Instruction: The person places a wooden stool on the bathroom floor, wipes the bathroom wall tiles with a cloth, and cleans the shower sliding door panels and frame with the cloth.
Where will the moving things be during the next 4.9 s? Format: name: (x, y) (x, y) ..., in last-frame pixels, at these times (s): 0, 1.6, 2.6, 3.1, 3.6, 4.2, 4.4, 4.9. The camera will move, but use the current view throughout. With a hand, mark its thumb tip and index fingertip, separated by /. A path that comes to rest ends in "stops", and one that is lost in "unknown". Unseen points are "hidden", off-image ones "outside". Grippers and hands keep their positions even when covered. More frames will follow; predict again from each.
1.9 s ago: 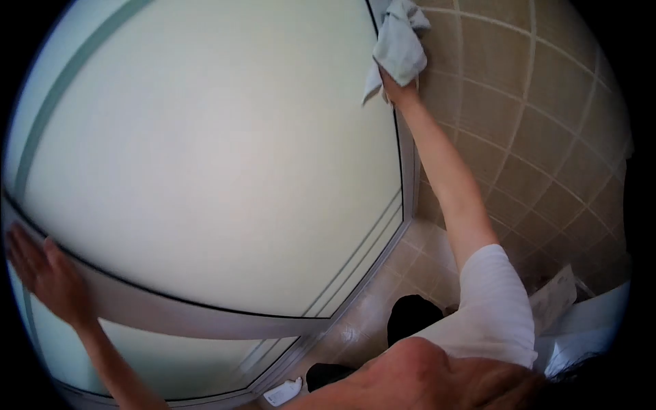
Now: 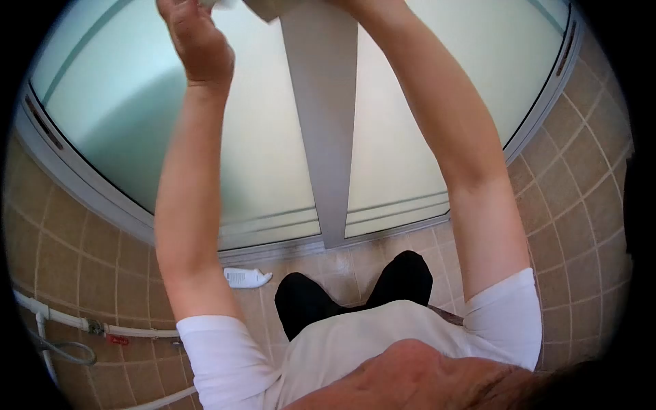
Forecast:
light grey cleaning cloth: (261, 7) (526, 74) (532, 87) (401, 65) (439, 94) (332, 109) (345, 164) (349, 171)
left hand: outside (298, 18)/outside (313, 11)/outside (308, 13)/outside (307, 13)/outside (297, 73)/(276, 37) (316, 129)/(284, 93) (314, 158)/(284, 122)
right hand: outside (531, 60)/(546, 57) (514, 83)/(532, 78) (382, 113)/(391, 76) (415, 126)/(430, 91) (318, 145)/(326, 117) (324, 193)/(334, 165) (335, 192)/(340, 176)

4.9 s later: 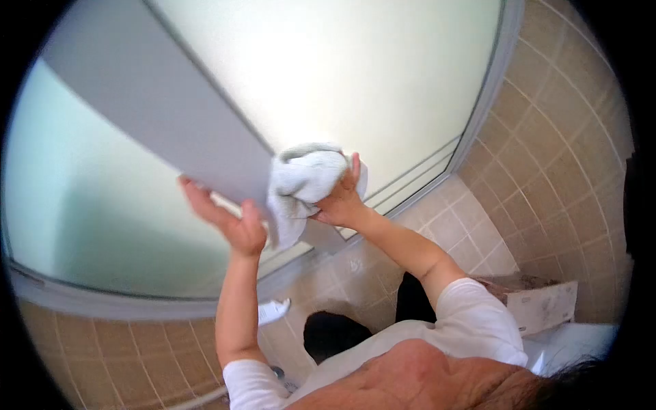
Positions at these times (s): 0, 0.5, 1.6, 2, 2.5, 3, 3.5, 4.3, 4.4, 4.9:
light grey cleaning cloth: (308, 184) (444, 53) (474, 129) (477, 114) (335, 129) (243, 161) (317, 233) (435, 140) (432, 138) (417, 124)
left hand: (248, 200)/(189, 182) (250, 169)/(199, 147) (243, 167)/(191, 153) (244, 169)/(202, 150) (241, 186)/(203, 157) (178, 211)/(171, 162) (251, 192)/(199, 165) (254, 193)/(202, 170) (253, 195)/(203, 171) (248, 196)/(204, 175)
right hand: (302, 214)/(299, 196) (429, 74)/(448, 44) (455, 134)/(462, 127) (449, 120)/(454, 108) (317, 170)/(324, 130) (257, 205)/(246, 195) (316, 247)/(309, 235) (415, 157)/(422, 138) unknown

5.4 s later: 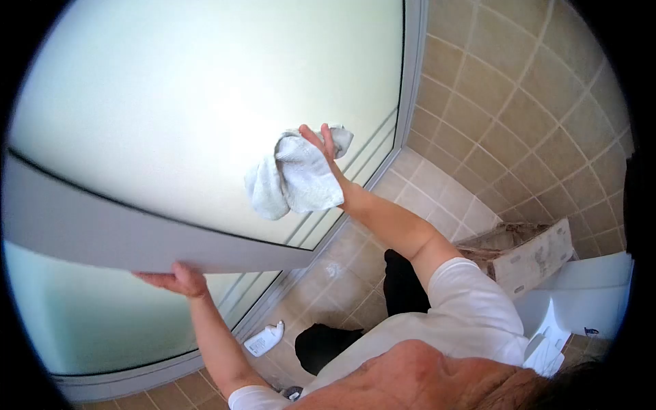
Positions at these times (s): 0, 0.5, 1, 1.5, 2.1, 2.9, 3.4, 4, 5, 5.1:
light grey cleaning cloth: (295, 174) (430, 41) (405, 140) (384, 171) (310, 260) (383, 142) (311, 208) (303, 234) (307, 256) (314, 254)
left hand: (174, 261)/(129, 264) (158, 269)/(121, 275) (141, 289)/(123, 291) (155, 271)/(127, 278) (171, 268)/(121, 280) (175, 268)/(129, 278) (187, 266)/(137, 267) (228, 273)/(186, 268) (303, 257)/(278, 271) (308, 259)/(286, 270)
right hand: (284, 189)/(279, 146) (410, 45)/(416, 36) (396, 139)/(402, 132) (380, 168)/(387, 164) (316, 244)/(313, 247) (366, 142)/(378, 134) (303, 215)/(301, 204) (285, 263)/(287, 251) (329, 273)/(318, 266) (337, 268)/(327, 262)

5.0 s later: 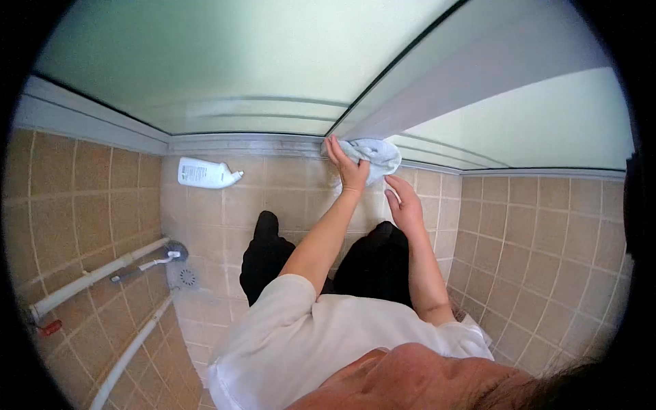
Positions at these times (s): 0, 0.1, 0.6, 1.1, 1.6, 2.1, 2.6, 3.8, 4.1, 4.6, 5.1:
light grey cleaning cloth: (371, 158) (366, 161) (323, 137) (396, 99) hidden hidden hidden hidden hidden hidden hidden
wooden stool: (461, 316) (461, 316) (461, 316) (461, 316) (461, 316) (461, 316) (452, 326) (276, 281) (259, 313) outside outside
left hand: (364, 154)/(328, 135) (355, 157)/(326, 142) (310, 129)/(302, 123) (380, 102)/(368, 56) unknown
right hand: (384, 195)/(385, 180) (393, 199)/(393, 185) (386, 192)/(385, 182) (410, 174)/(405, 164) (560, 174)/(555, 156) (467, 321)/(479, 307) (449, 343)/(432, 351) (250, 298)/(248, 296) (300, 321)/(296, 315) (536, 301)/(526, 284) unknown

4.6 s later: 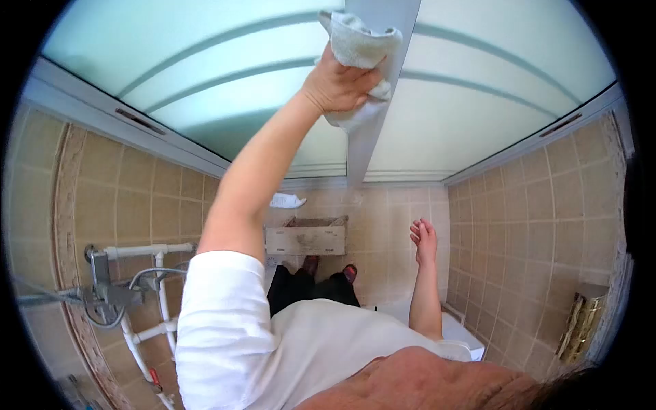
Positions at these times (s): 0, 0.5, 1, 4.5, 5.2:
light grey cleaning cloth: (359, 56) (359, 59) (175, 77) hidden hidden
left hand: (362, 92)/(372, 75) (351, 103)/(359, 80) (191, 82)/(184, 68) unknown
right hand: (420, 224)/(419, 219) (425, 199)/(424, 187) unknown

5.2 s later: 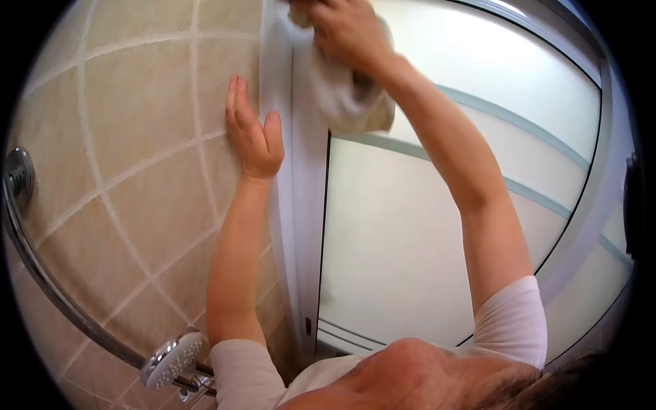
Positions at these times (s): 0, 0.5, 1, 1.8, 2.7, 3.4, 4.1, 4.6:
light grey cleaning cloth: (346, 87) (384, 45) (387, 59) (390, 83) (346, 69) (361, 124) (544, 142) (550, 224)
left hand: (271, 115)/(242, 84) (286, 111)/(277, 79) unknown
right hand: (314, 33)/(303, 27) outside unknown

